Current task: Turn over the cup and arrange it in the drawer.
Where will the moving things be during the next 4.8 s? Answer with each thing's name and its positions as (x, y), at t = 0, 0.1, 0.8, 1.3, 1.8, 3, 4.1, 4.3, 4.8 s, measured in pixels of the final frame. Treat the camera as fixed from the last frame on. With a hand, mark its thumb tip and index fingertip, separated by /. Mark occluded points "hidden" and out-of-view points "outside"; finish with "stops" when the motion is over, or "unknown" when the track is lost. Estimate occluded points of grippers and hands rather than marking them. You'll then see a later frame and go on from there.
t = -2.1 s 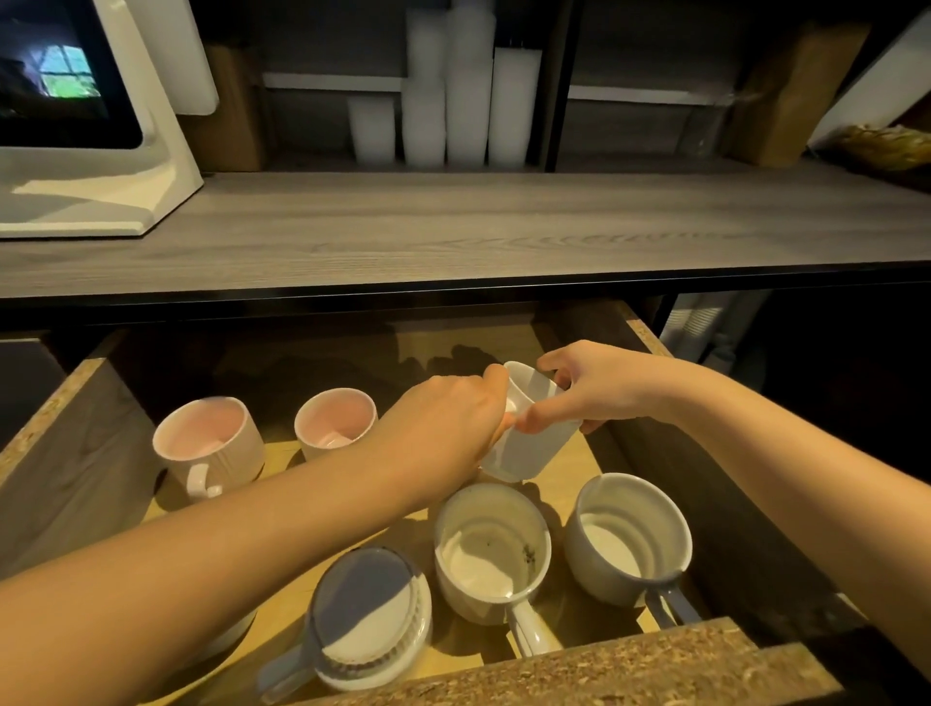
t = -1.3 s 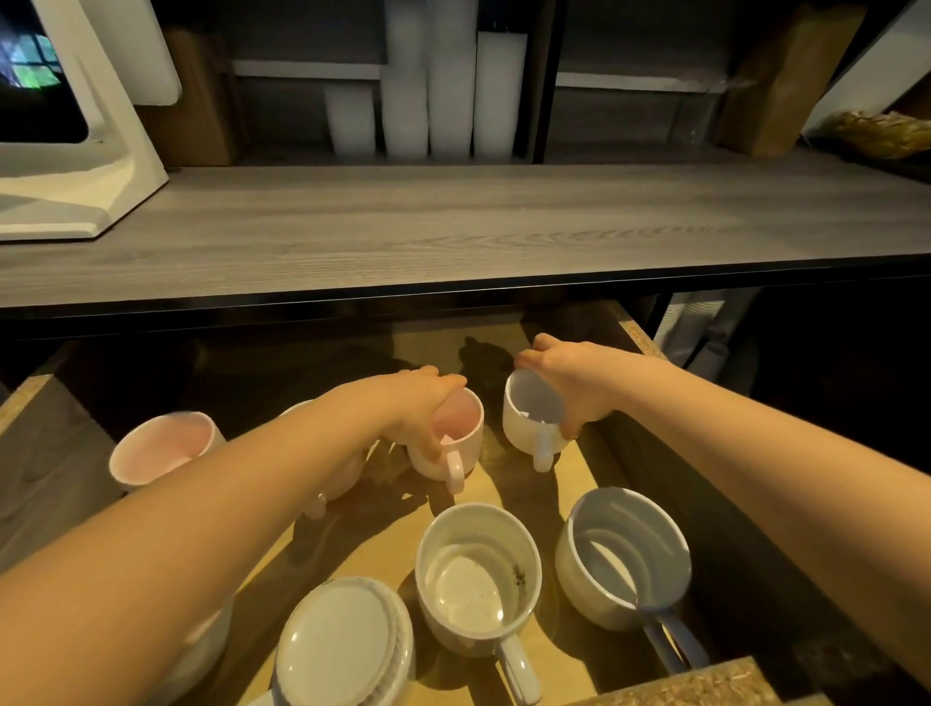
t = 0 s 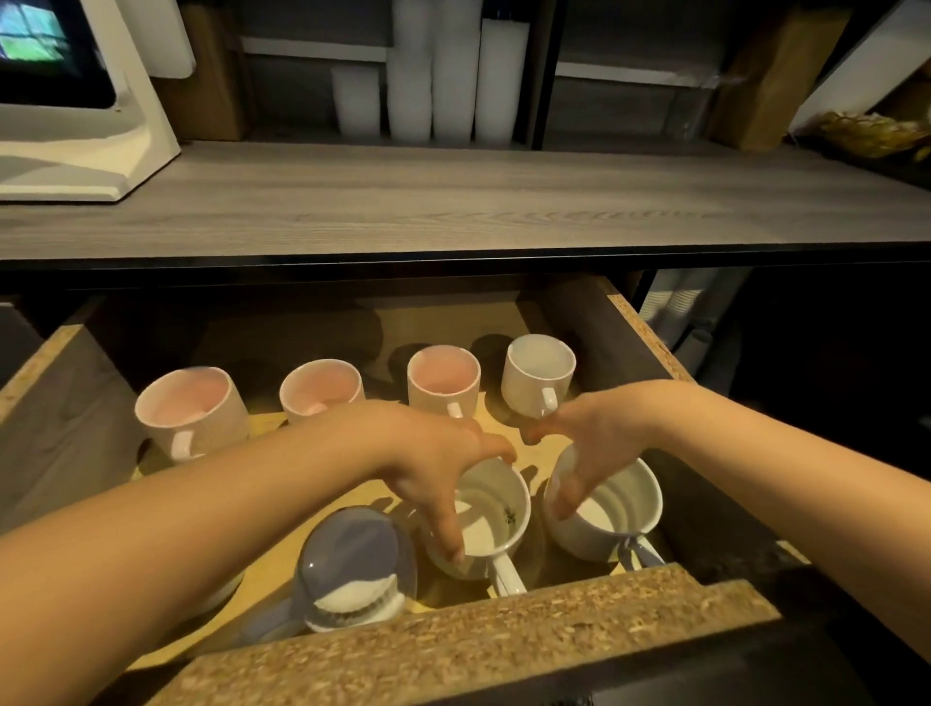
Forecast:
large white ribbed mug: (356, 571) (356, 571) (356, 571) (356, 571) (356, 571) (357, 565) (336, 403) (329, 410) (332, 494)
large white mug: (211, 591) (211, 591) (211, 591) (180, 557) (189, 551) (118, 582) (9, 632) stops
large white stained mug: (477, 520) (478, 520) (480, 524) (455, 533) stops
large white mug: (604, 505) (603, 505) (583, 522) stops
left hand: (469, 546)/(518, 450) (466, 559)/(524, 452) (451, 538)/(508, 442) (238, 510)/(270, 455) (175, 594)/(241, 472) (200, 571)/(169, 517) (267, 392)/(263, 444) (253, 389)/(241, 440) (298, 483)/(276, 488)
right hand: (545, 510)/(519, 444) (561, 528)/(531, 454) (509, 459)/(510, 423) (309, 477)/(300, 447) (227, 517)/(232, 477) (267, 564)/(326, 529) (312, 432)/(318, 335) (309, 392)/(332, 335) (308, 475)/(311, 435)

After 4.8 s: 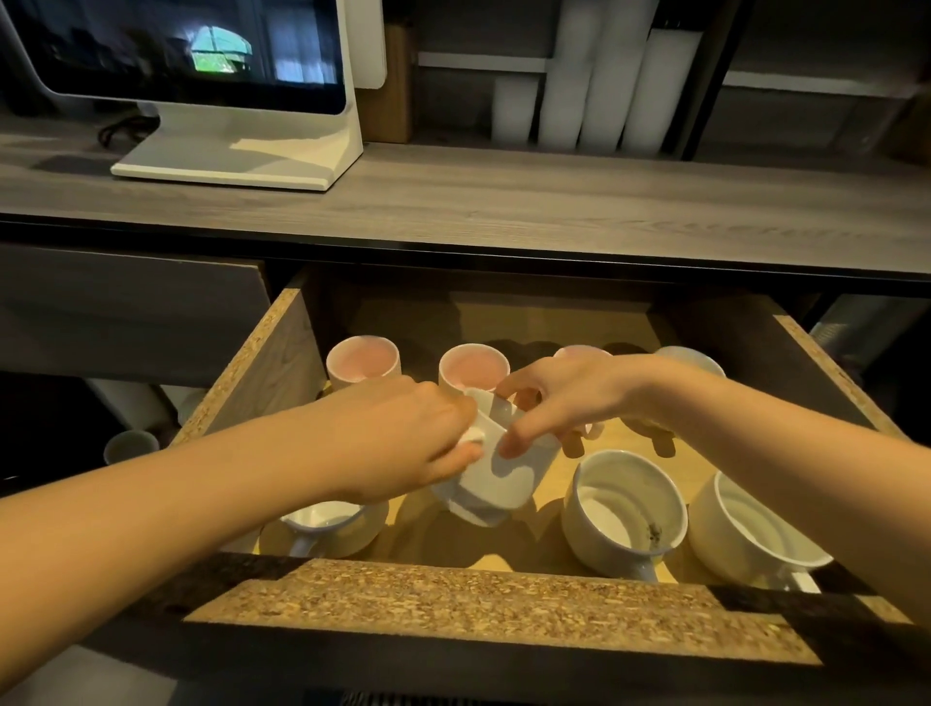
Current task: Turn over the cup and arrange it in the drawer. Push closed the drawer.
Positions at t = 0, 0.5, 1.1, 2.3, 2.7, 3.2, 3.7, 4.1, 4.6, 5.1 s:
large white ribbed mug: (493, 463) (477, 485) (469, 501) (510, 317) (510, 317) (510, 317) (510, 317) hidden hidden hidden
large white mug: (332, 517) (329, 502) (331, 501) (388, 309) (388, 309) (388, 309) (388, 309) hidden hidden hidden
wooden drawer: (521, 469) (521, 469) (521, 469) (538, 510) (530, 455) (523, 386) (522, 378) (519, 367) (518, 363) (517, 358)
left hand: (492, 442)/(463, 445) (376, 512)/(395, 434) (369, 516)/(389, 437) (576, 565)/(522, 543) (547, 477)/(505, 451) (539, 355)/(504, 273) (537, 340)/(499, 257) (537, 315)/(499, 249) (533, 298)/(506, 247) (533, 293)/(509, 248)
right hand: (485, 440)/(479, 407) (488, 516)/(436, 416) (476, 533)/(425, 437) (620, 558)/(626, 572) (604, 436)/(615, 465) (564, 314)/(576, 270) (556, 301)/(575, 254) (555, 275)/(570, 241) (562, 243)/(575, 248) (560, 241)/(574, 252)

